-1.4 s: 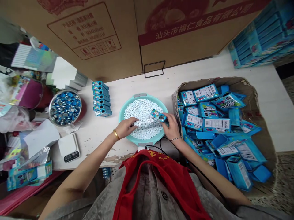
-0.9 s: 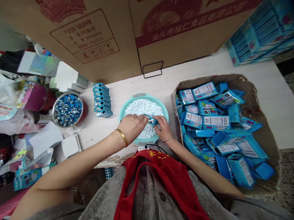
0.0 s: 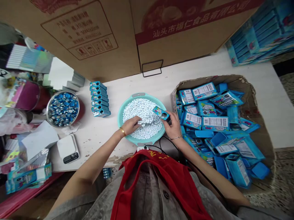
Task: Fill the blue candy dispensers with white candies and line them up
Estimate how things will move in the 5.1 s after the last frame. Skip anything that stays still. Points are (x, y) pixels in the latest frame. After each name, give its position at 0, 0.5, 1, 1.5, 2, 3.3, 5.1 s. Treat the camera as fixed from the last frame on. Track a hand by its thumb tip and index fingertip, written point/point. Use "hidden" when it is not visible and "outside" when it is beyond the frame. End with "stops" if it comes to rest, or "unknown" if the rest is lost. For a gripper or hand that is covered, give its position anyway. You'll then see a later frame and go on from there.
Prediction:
metal scoop: (144, 122) (146, 122) (154, 123) (95, 119) (97, 115) (146, 118) (143, 122)
blue candy dispenser: (161, 113) (149, 122) (152, 127) (99, 121) (101, 118) stops
blue candy dispenser: (215, 123) (215, 123) (215, 123) (215, 123) (197, 114) (164, 125) hidden
left hand: (141, 125)/(142, 121) (140, 125)/(141, 127) (146, 131)/(149, 120) (99, 125)/(96, 121) (100, 120)/(96, 115) (142, 121)/(142, 118) (138, 124)/(139, 121)
right hand: (164, 120)/(164, 112) (155, 127)/(151, 119) (154, 130)/(151, 121) (184, 126)/(188, 117) (186, 122)/(197, 106) (163, 130)/(165, 123) unknown

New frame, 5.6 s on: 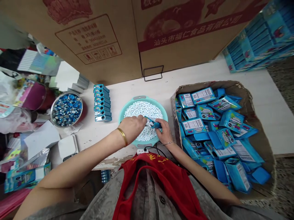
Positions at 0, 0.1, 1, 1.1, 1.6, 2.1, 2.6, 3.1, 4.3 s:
metal scoop: (148, 122) (149, 123) (146, 125) (144, 124) (149, 122) (148, 122) (143, 124) (149, 123) (102, 122)
blue candy dispenser: (153, 123) (153, 123) (160, 117) (158, 118) (154, 124) (159, 117) (158, 118) (154, 126) (103, 125)
left hand: (140, 124)/(142, 125) (141, 124)/(142, 126) (140, 128)/(142, 125) (137, 127)/(139, 124) (140, 124)/(145, 120) (143, 126)/(146, 124) (138, 128)/(139, 125) (138, 129)/(143, 124) (102, 128)/(97, 121)
right hand: (158, 129)/(155, 121) (158, 129)/(155, 121) (163, 123)/(164, 117) (162, 125)/(161, 118) (157, 128)/(155, 121) (161, 123)/(164, 117) (161, 125)/(161, 118) (156, 130)/(153, 124) (175, 117)/(183, 109)

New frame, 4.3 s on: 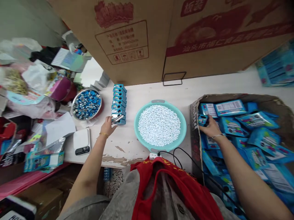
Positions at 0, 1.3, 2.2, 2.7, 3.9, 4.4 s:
metal scoop: (118, 119) (160, 124) (152, 117) (163, 127) (165, 125) (165, 125)
blue candy dispenser: (203, 120) (175, 128) (176, 125) (181, 120) (180, 121) (173, 123)
left hand: (117, 125)/(113, 117) (154, 126)/(157, 122) (148, 119)/(150, 119) (156, 129)/(160, 127) (160, 129)/(163, 128) (158, 128)/(161, 125)
right hand: (194, 125)/(204, 117) (176, 131)/(179, 126) (179, 130)/(182, 124) (182, 127)/(187, 121) (182, 127)/(186, 121) (179, 129)/(180, 122)

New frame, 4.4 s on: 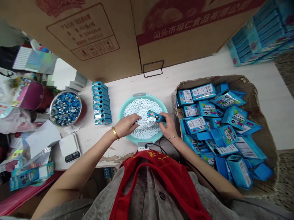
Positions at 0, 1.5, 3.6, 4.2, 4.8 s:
metal scoop: (145, 121) (146, 120) (123, 126) (150, 119) (146, 122)
blue candy dispenser: (156, 116) (155, 118) (103, 126) stops
blue candy dispenser: (225, 136) (225, 136) (182, 120) (167, 119) (151, 123)
left hand: (139, 125)/(141, 121) (137, 124)/(140, 121) (118, 130)/(119, 127) (147, 122)/(148, 120) (138, 125)/(141, 123)
right hand: (160, 122)/(160, 115) (159, 123)/(158, 117) (180, 120)/(181, 116) (166, 122)/(170, 116) (154, 127)/(151, 120)

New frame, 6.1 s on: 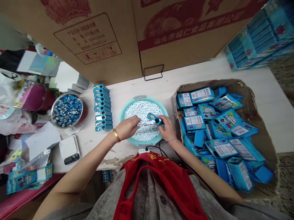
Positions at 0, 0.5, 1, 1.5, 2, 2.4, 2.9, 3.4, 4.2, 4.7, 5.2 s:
metal scoop: (145, 123) (147, 121) (151, 123) (145, 124) (145, 117) (149, 120) (145, 124) (152, 123) (105, 132) (98, 133) (137, 112)
blue candy dispenser: (155, 119) (153, 121) (159, 116) (154, 120) (154, 121) (159, 116) (156, 118) (154, 124) (107, 137) (102, 136) (103, 133)
blue candy dispenser: (230, 120) (230, 120) (230, 120) (230, 120) (230, 120) (230, 120) (230, 120) (230, 120) (230, 120) (233, 123) (237, 127)
left hand: (139, 127)/(141, 124) (139, 123)/(142, 122) (147, 127)/(150, 124) (140, 127)/(141, 124) (136, 120)/(138, 119) (144, 123)/(147, 123) (141, 127)/(142, 124) (144, 127)/(150, 123) (103, 141)/(102, 136) (100, 138)/(95, 131) (133, 117)/(136, 116)
right hand: (160, 125)/(157, 118) (158, 127)/(155, 119) (161, 122)/(162, 115) (159, 125)/(157, 118) (158, 126)/(155, 119) (161, 122)/(162, 115) (160, 124)/(158, 117) (156, 128)/(153, 121) (214, 127)/(221, 117) (205, 128)/(214, 122) (260, 113)/(222, 117)

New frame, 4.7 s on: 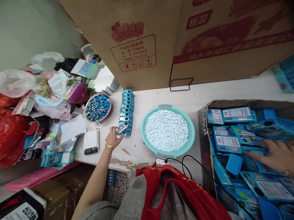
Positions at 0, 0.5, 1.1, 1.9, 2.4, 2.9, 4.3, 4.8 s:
metal scoop: (122, 130) (161, 118) (171, 132) (175, 127) (170, 126) (170, 131) (175, 134) (177, 128)
blue candy dispenser: outside outside (200, 132) (179, 131) (189, 124) (188, 126) (190, 124) (180, 130)
left hand: (123, 135)/(120, 128) (157, 122)/(159, 121) (163, 136)/(168, 132) (170, 127)/(169, 128) (164, 127)/(166, 127) (163, 133)/(167, 130) (168, 137)/(172, 133) (171, 129)/(173, 128)
right hand: (245, 151)/(259, 147) outside/(277, 142) (202, 137)/(203, 131) (181, 135)/(180, 128) (188, 131)/(192, 126) (189, 132)/(191, 126) (190, 130)/(194, 125) (183, 136)/(182, 128)

